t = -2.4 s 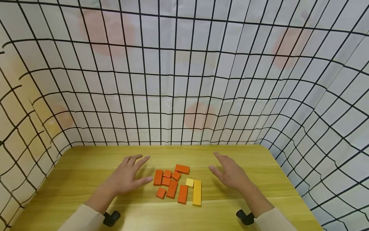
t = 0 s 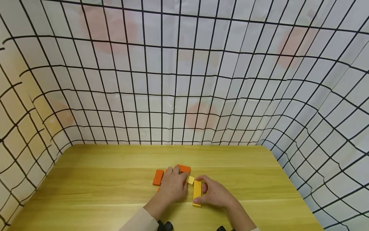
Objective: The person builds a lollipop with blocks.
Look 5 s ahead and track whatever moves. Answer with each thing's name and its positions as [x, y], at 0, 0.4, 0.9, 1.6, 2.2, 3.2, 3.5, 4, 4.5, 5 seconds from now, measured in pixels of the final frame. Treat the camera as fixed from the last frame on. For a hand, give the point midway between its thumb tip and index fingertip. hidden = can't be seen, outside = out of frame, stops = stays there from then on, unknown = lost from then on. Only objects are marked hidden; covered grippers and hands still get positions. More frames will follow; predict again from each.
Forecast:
long yellow block: [197, 193] [198, 193] [197, 193] [195, 193] [189, 199] [179, 204] stops
small yellow square block: [190, 180] [190, 183] [189, 190] [179, 184] [179, 183] [177, 182] [177, 185] stops
orange rectangular block: [158, 178] [158, 178] [158, 178] [148, 171] stops
small orange square block: [177, 176] [177, 176] [177, 176] [177, 168] [177, 164] stops
small orange square block: [168, 174] [168, 174] [168, 174] [165, 164] [164, 161] stops
small orange square block: [167, 182] [167, 182] [167, 182] [159, 168] [158, 164] stops
left hand: [190, 178] [191, 184] [190, 194] [181, 186] [180, 181] [179, 178] [180, 181] [181, 186] [178, 187] [178, 188]
right hand: [196, 189] [196, 190] [196, 190] [194, 190] [189, 192] [181, 196] [181, 196] [180, 191] stops

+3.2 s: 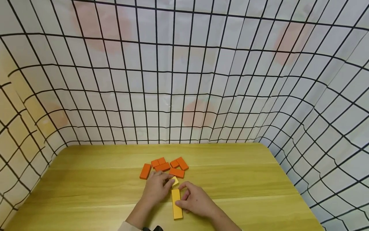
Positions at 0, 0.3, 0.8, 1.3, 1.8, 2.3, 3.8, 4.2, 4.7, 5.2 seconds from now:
long yellow block: [177, 204] [176, 204] [176, 204] [175, 204] [175, 204] [174, 208] [174, 211] stops
small yellow square block: [175, 182] [174, 184] [175, 185] [175, 185] [174, 186] [174, 189] [174, 191] stops
left hand: [177, 178] [178, 180] [178, 186] [176, 186] [176, 187] [176, 191] [175, 192] [176, 193] [178, 194] [179, 195]
right hand: [179, 195] [179, 195] [178, 190] [179, 187] [179, 188] [179, 192] [178, 195] [178, 195] [178, 195] [183, 187]

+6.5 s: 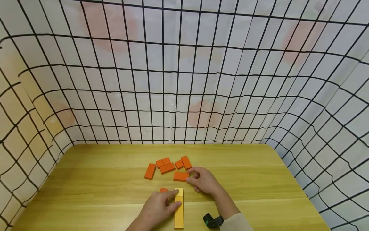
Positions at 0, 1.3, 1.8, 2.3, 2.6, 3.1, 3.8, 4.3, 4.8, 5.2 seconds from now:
orange rectangular block: [181, 176] [179, 186] stops
small orange square block: [179, 164] [179, 164] [179, 164] [179, 164] [179, 164] [179, 164] [179, 164] [180, 169] [178, 176] [177, 178]
right hand: [188, 176] [187, 186] [187, 186] [187, 185] [188, 181] [189, 179] [183, 161] [183, 167] [182, 174] [181, 176]

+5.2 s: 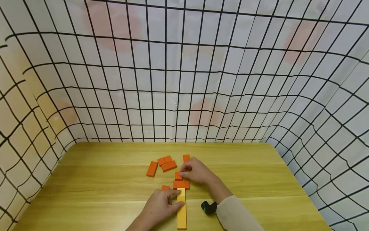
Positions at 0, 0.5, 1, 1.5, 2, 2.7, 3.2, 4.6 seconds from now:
small orange square block: [168, 159] [168, 159] [168, 159] [168, 159] [168, 159] [168, 159] [168, 159] [176, 157]
right hand: [182, 174] [182, 174] [181, 174] [181, 174] [181, 174] [181, 174] [181, 173] [179, 156]

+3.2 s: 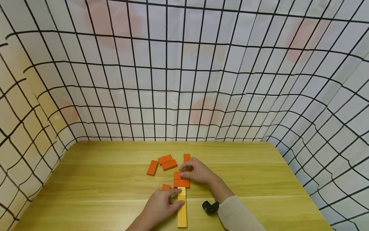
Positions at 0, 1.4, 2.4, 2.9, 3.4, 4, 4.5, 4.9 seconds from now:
small orange square block: [168, 158] [177, 156] [188, 171] [186, 174] stops
right hand: [182, 172] [179, 155] [190, 170] [189, 172] [188, 172] [188, 173] [191, 161] [191, 158]

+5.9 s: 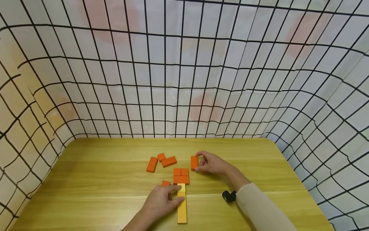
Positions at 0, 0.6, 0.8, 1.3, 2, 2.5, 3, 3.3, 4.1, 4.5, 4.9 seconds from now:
orange rectangular block: [152, 164] [152, 164] [152, 164] [152, 164] [152, 164] [152, 164] [152, 164] [148, 162] [141, 168] [145, 179] [157, 180]
small orange square block: [165, 184] [165, 184] [165, 184] [165, 184] [165, 184] [164, 184] [160, 173] [156, 168] stops
left hand: [186, 193] [186, 193] [185, 193] [185, 192] [186, 191] [169, 182] [163, 174] [159, 169] [141, 172] [145, 186] [159, 182]

